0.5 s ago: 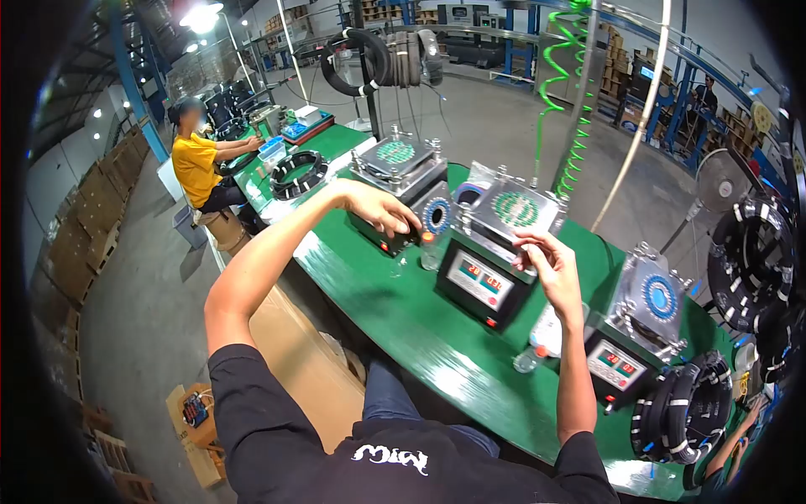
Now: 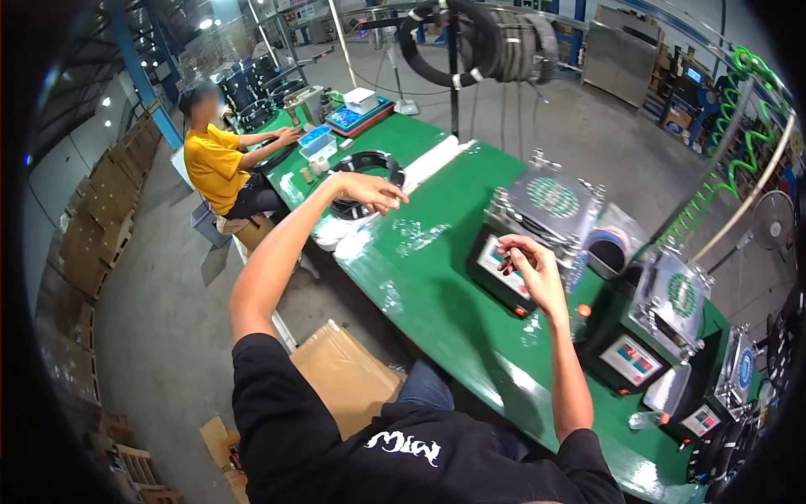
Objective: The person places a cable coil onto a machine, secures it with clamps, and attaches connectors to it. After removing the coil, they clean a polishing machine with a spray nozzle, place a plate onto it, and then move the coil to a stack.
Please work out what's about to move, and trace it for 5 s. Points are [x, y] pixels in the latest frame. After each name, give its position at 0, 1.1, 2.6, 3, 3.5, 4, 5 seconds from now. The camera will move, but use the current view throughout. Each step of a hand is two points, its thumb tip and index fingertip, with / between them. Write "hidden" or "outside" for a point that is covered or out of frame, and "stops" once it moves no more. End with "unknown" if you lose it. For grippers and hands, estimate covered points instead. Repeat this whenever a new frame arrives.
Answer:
black cable coil with blue connectors: [365, 180] [373, 139] [524, 243] [524, 242] [524, 241] [522, 237] [519, 230]
left hand: [398, 206]/[405, 203] [339, 166]/[349, 148] [481, 187]/[490, 179] [488, 169]/[490, 173] [517, 145]/[518, 131] [576, 96]/[578, 101] [560, 141]/[570, 143]
right hand: [513, 249]/[501, 241] [463, 237]/[459, 232] [577, 278]/[579, 274] [595, 236]/[591, 237] [605, 200]/[610, 202] [609, 139]/[605, 147] [579, 134]/[586, 126]

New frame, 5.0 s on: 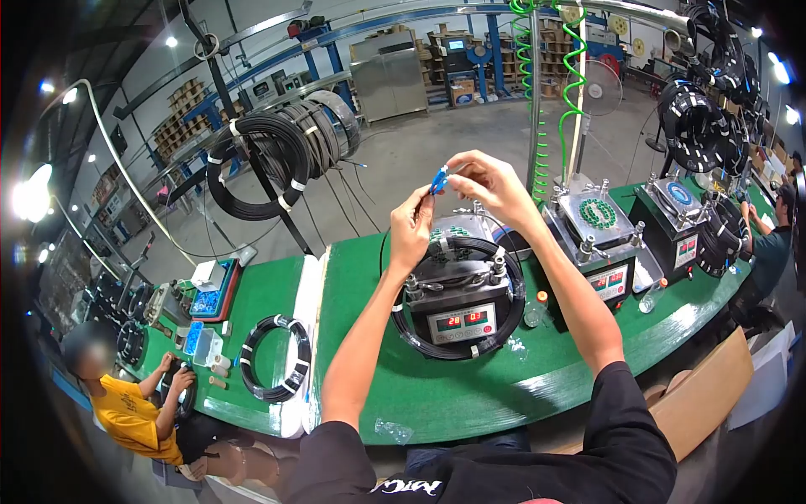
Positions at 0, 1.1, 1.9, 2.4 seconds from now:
black cable coil with blue connectors: [457, 297] [457, 295] [456, 295] [475, 295]
left hand: [433, 198]/[441, 192] [449, 216]/[452, 216] [451, 217]/[454, 213] [454, 217]/[460, 221]
right hand: [453, 181]/[450, 169] [467, 200]/[468, 198] [583, 159]/[579, 161] [660, 245]/[661, 246]

